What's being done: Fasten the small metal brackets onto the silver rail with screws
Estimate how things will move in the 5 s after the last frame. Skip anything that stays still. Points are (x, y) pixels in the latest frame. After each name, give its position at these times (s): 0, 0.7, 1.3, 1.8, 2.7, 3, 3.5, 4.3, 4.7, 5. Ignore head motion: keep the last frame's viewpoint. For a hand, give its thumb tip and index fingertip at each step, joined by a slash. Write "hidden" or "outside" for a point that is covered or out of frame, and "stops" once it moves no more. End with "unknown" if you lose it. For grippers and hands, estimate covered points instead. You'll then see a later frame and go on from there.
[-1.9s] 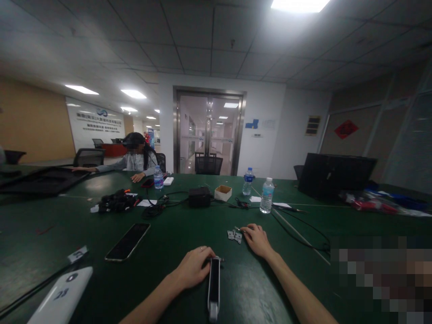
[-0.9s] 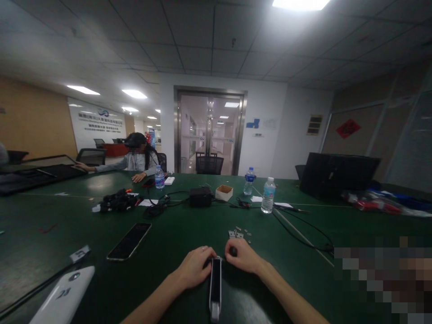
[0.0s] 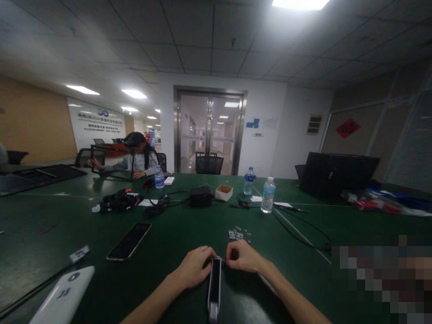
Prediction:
right hand: (229, 263)/(228, 262) (226, 263)/(226, 261) (227, 249)/(229, 253) (244, 237)/(240, 237) (248, 237)/(245, 238) (249, 237)/(246, 237) (248, 236)/(247, 238) stops

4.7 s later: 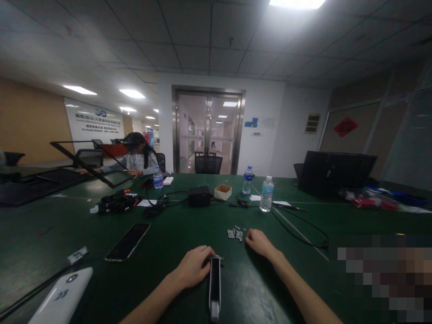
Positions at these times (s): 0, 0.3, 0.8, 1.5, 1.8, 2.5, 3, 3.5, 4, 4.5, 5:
right hand: (247, 237)/(248, 240) (247, 237)/(248, 238) (247, 238)/(247, 239) (245, 234)/(246, 238) (248, 240)/(246, 241) (248, 242)/(247, 243) (244, 241)/(242, 241) (222, 249)/(222, 249) (216, 257)/(216, 254) stops

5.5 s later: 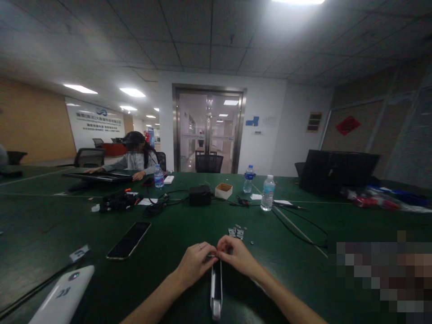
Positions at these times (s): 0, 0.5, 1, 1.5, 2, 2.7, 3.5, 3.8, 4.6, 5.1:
left hand: (215, 259)/(216, 256) (215, 258)/(216, 257) (215, 257)/(216, 258) (214, 257)/(216, 257) (214, 257)/(216, 255) (206, 255)/(208, 254) (204, 260)/(208, 259) (204, 260)/(207, 259) (206, 261)/(211, 260) (207, 262)/(212, 261)
right hand: (216, 254)/(217, 252) (217, 255)/(217, 252) (215, 257)/(217, 254) (216, 257)/(217, 253) (216, 254)/(216, 252) (227, 250)/(227, 251) (232, 259)/(228, 261) stops

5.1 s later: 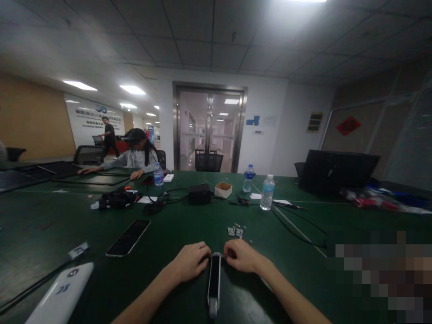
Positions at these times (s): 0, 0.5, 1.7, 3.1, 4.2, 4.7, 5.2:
right hand: (229, 259)/(227, 259) (228, 261)/(228, 261) (228, 259)/(227, 261) (228, 258)/(227, 259) (227, 257)/(227, 258) (227, 257)/(227, 258) (243, 232)/(240, 229)

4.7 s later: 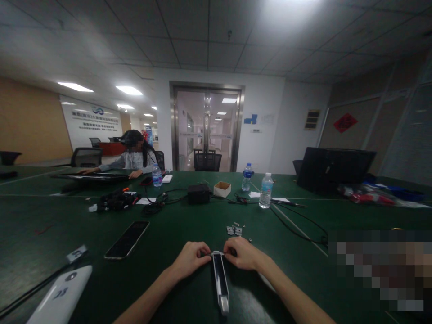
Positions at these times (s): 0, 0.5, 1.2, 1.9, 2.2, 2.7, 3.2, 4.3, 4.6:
right hand: (227, 256)/(226, 257) (242, 230)/(239, 228) (248, 230)/(245, 231) (246, 235)/(247, 238) (239, 236)/(238, 237) (214, 251)/(212, 251) (219, 248)/(220, 249) (230, 255)/(227, 257) (230, 256)/(228, 258)

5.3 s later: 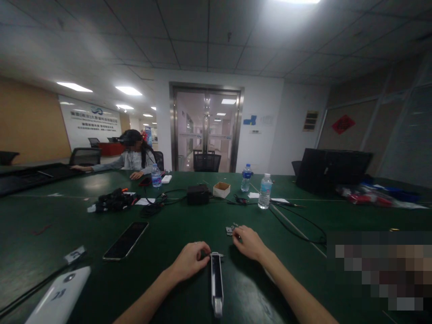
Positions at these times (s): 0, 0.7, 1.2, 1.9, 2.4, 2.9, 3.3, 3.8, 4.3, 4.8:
left hand: (210, 259)/(211, 256) (210, 258)/(211, 256) (210, 258)/(210, 256) (207, 250)/(209, 244) (210, 254)/(213, 249) (204, 254)/(208, 249) (200, 256)/(202, 253) (202, 259)/(205, 256) (205, 259)/(206, 256) (206, 258)/(207, 257)
right hand: (235, 237)/(234, 240) (241, 229)/(239, 227) (248, 231)/(246, 233) (229, 238)/(228, 239) (214, 250)/(213, 249) (220, 247)/(219, 248) (228, 249)/(227, 252) (228, 256)/(226, 259) stops

